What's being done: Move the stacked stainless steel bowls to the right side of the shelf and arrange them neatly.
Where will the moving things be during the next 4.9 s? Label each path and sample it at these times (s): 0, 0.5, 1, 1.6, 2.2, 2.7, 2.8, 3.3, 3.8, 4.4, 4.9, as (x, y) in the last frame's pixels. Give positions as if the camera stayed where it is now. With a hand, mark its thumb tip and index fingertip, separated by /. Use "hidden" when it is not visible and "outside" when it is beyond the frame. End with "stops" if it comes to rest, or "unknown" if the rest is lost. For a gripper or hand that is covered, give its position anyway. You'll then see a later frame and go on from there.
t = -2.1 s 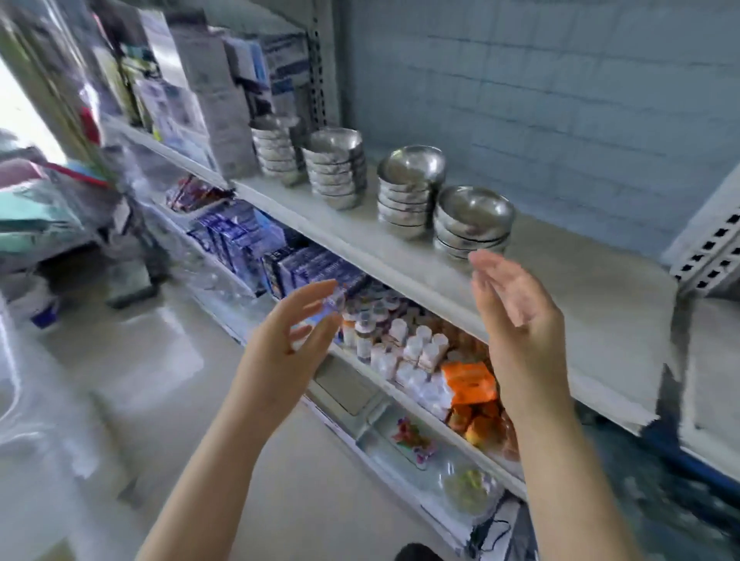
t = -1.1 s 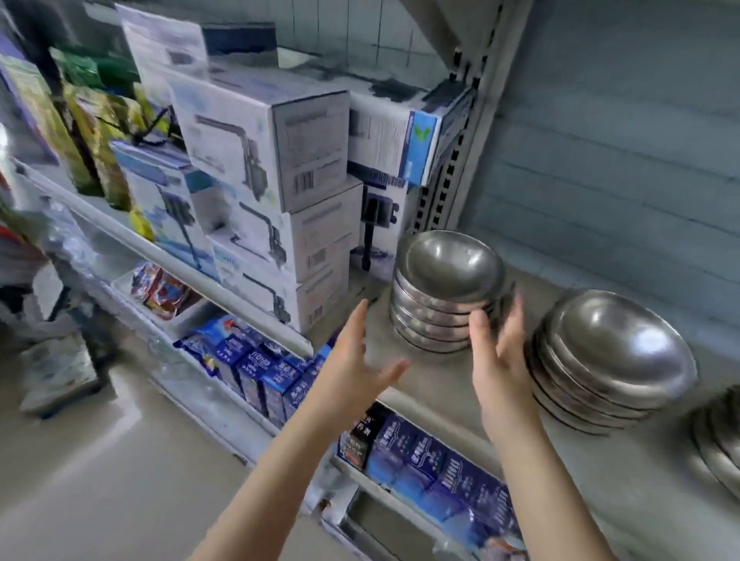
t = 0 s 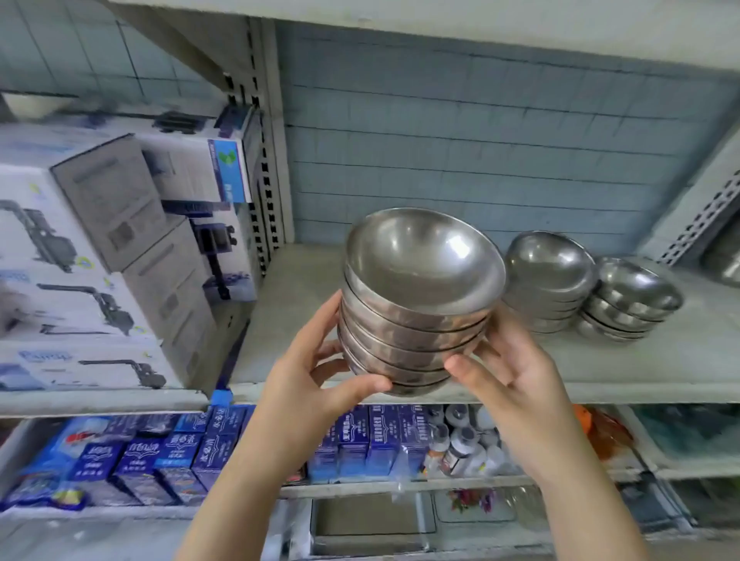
stack of five steel bowls: (419, 298) outside outside outside outside outside outside outside outside outside outside
left hand: (392, 383)/(349, 295) outside outside outside outside outside outside outside outside outside outside
right hand: (435, 360)/(459, 289) outside outside outside outside outside outside outside outside outside outside

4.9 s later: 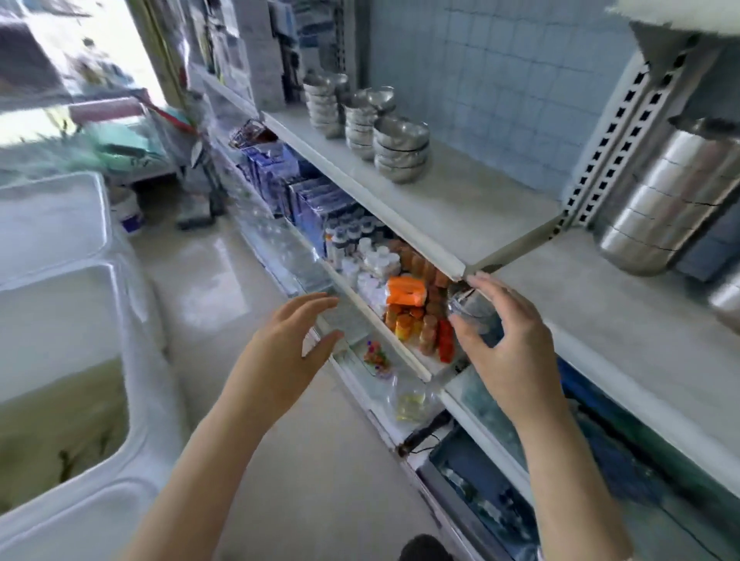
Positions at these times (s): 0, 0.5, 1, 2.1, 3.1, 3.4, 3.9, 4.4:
stack of five steel bowls: (325, 104) (325, 104) (325, 104) (318, 94) (292, 75) (293, 105) (372, 163) (644, 322)
left hand: (339, 335)/(338, 299) (261, 216)/(259, 194) (265, 143)/(261, 126) (306, 120)/(319, 103) (264, 103)/(304, 81) (261, 137)/(318, 115) (333, 200)/(401, 173) (549, 355)/(642, 307)
right hand: (452, 317)/(467, 280) (343, 179)/(348, 157) (309, 104)/(321, 86) (316, 85)/(334, 88) (275, 68)/(324, 83) (266, 93)/(325, 113) (345, 162)/(417, 178) (643, 335)/outside

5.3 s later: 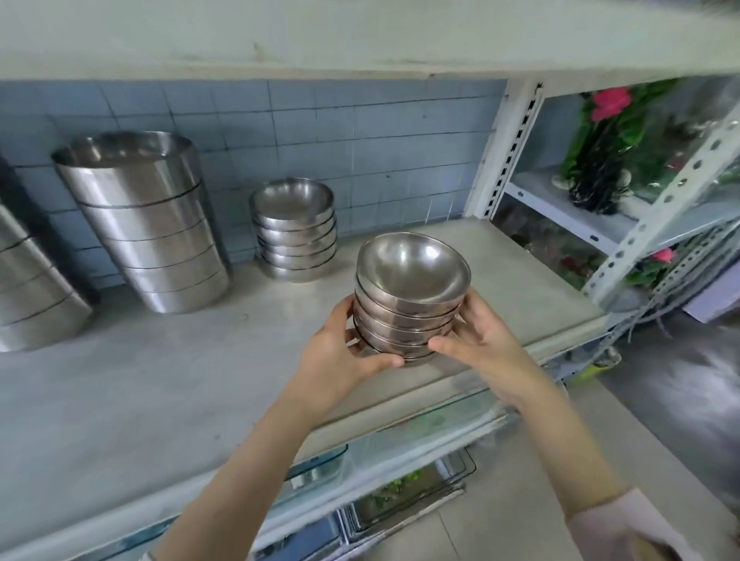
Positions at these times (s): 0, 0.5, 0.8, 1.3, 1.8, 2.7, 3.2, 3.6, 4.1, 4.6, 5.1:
stack of five steel bowls: (409, 296) (410, 250) (406, 223) (402, 210) stops
left hand: (406, 364)/(366, 295) (420, 305)/(372, 265) (424, 269)/(377, 245) (408, 259)/(382, 229) (413, 263)/(369, 242) unknown
right hand: (425, 345)/(438, 283) (432, 284)/(432, 241) (433, 249)/(429, 219) (433, 229)/(419, 208) (447, 232)/(439, 217) outside unknown

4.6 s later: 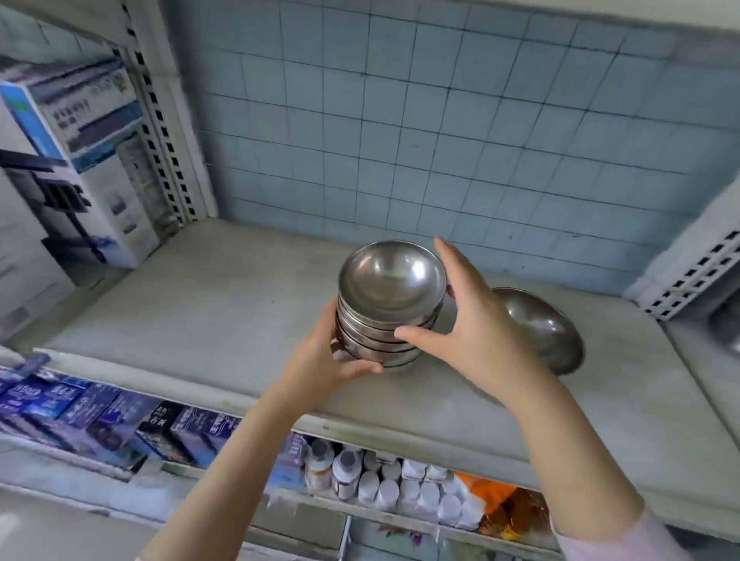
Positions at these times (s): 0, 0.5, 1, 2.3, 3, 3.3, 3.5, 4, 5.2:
stack of five steel bowls: (390, 303) (350, 301) (349, 303) outside outside hidden outside outside outside
left hand: (380, 372)/(357, 302) (332, 368)/(329, 290) (327, 367)/(329, 289) outside outside outside outside outside outside
right hand: (394, 333)/(435, 234) (331, 320)/(394, 263) (348, 336)/(407, 277) unknown

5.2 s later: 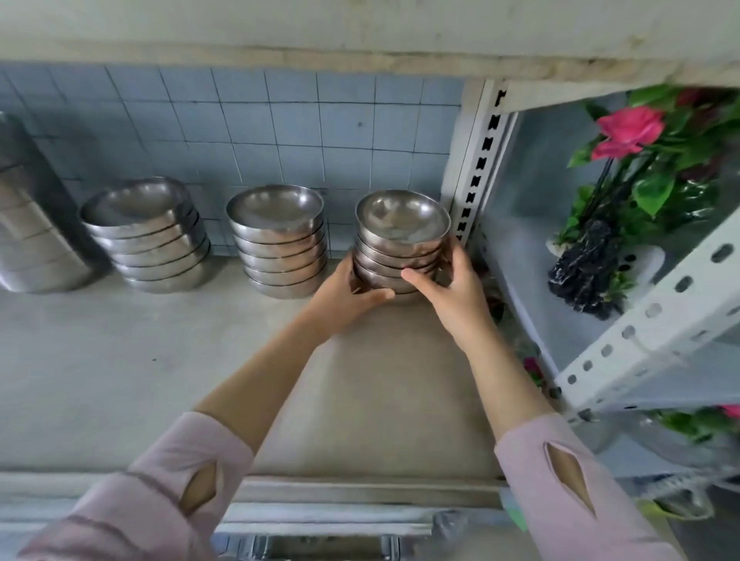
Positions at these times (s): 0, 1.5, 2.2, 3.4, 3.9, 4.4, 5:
left hand: (393, 296)/(376, 255) outside outside outside outside outside outside
right hand: (400, 272)/(434, 231) outside outside outside outside outside outside

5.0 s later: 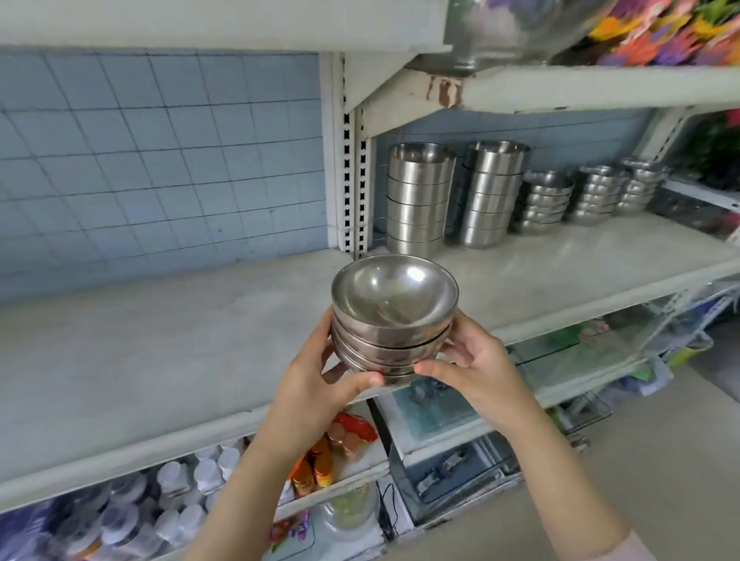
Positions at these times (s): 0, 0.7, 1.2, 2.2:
short stack of steel bowls: (392, 318) (624, 277) (681, 226) (706, 206)
left hand: (387, 373)/(350, 305) (638, 314)/(578, 262) (699, 250)/(642, 220) (727, 221)/(671, 205)
right hand: (407, 368)/(420, 309) (643, 317)/(648, 277) (703, 256)/(700, 227) outside/(720, 179)

